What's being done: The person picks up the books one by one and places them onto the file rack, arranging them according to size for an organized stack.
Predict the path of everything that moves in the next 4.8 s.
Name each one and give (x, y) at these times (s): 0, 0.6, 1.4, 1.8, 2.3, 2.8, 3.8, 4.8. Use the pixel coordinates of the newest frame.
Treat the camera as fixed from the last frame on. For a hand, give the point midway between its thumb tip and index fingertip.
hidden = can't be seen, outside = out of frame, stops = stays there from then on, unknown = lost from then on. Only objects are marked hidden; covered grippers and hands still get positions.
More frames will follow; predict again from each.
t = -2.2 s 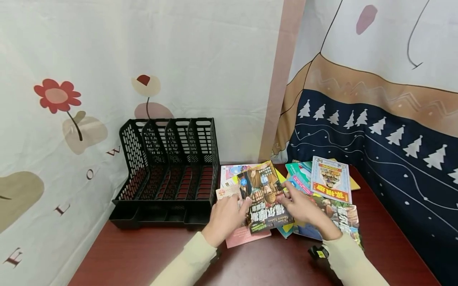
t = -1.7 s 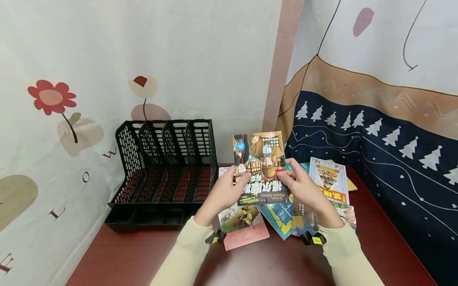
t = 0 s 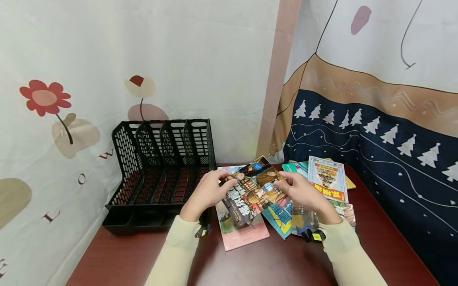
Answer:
dark brown Sherlock Holmes book: (253, 191) (256, 168) (252, 188) (251, 198) (252, 193) (252, 175) (229, 173) (179, 165)
left hand: (229, 183) (222, 170) (225, 175) (231, 175) (228, 169) (227, 163) (209, 163) (157, 159)
right hand: (267, 180) (276, 165) (269, 173) (260, 193) (263, 194) (264, 182) (247, 196) (207, 194)

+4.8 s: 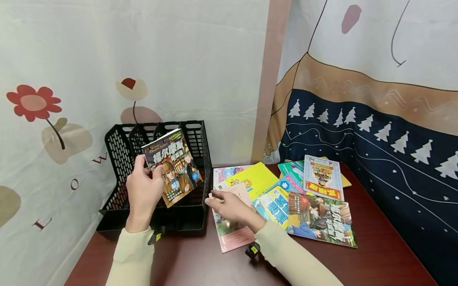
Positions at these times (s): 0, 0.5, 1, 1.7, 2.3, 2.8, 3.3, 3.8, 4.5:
dark brown Sherlock Holmes book: (173, 168) (181, 164) (191, 166) (203, 167) (202, 168) (202, 165) (198, 165) stops
left hand: (150, 162) (163, 164) (178, 164) (196, 169) (194, 171) (190, 169) (197, 165) (217, 182) (222, 206)
right hand: (202, 196) (195, 195) (195, 195) (194, 195) (196, 196) (204, 201) (216, 201) (231, 196) (241, 194)

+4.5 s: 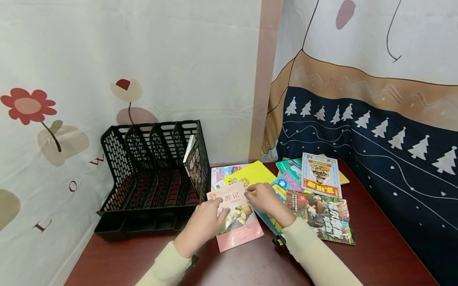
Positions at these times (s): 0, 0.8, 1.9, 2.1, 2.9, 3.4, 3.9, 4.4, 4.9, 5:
pink Journey to the West book: (235, 215) (235, 215) (231, 188) (232, 180) (240, 175) (242, 178) (242, 189) (232, 189) (201, 183) (194, 183)
left hand: (219, 205) (219, 211) (219, 176) (214, 169) (221, 175) (228, 183) (225, 180) (215, 178) (181, 169) (175, 168)
right hand: (239, 193) (237, 196) (234, 184) (235, 182) (245, 176) (244, 169) (245, 170) (237, 175) (228, 196) (227, 197)

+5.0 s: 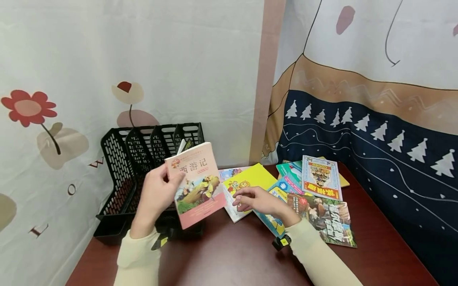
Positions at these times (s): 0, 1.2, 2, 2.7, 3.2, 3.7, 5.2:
pink Journey to the West book: (196, 185) (140, 181) (153, 173) (158, 169) (166, 172) (171, 171) (173, 166)
left hand: (176, 170) (116, 173) (133, 170) (142, 168) (151, 174) (160, 176) (165, 172)
right hand: (229, 199) (195, 197) stops

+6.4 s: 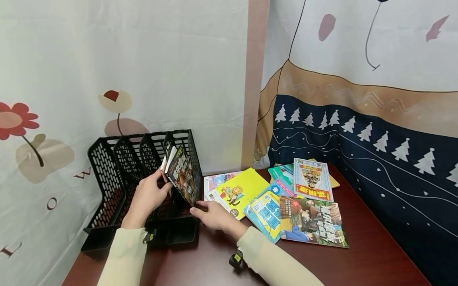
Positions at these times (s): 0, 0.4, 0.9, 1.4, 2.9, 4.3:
green Sherlock Holmes book: (312, 221) (312, 221) (312, 221) (312, 221) (312, 221) (297, 205)
left hand: (162, 182) (160, 186) (191, 190) (222, 193) (272, 219) (263, 195)
right hand: (187, 206) (189, 210) (205, 211) (222, 206) (299, 195) (309, 184)

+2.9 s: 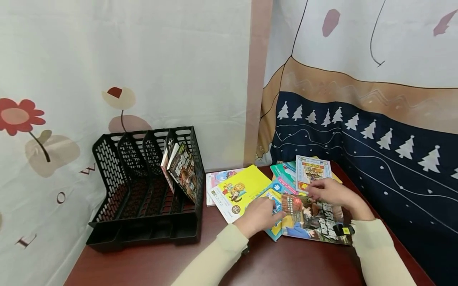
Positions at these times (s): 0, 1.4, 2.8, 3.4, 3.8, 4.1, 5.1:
green Sherlock Holmes book: (315, 218) (298, 202) (256, 199) (250, 180) (247, 174) (249, 173) (241, 185)
left hand: (274, 216) (265, 192) (235, 190) (228, 179) (226, 177) (227, 174) (219, 172)
right hand: (301, 192) (311, 182) (265, 173) (261, 176) (250, 182) (253, 181) (247, 190)

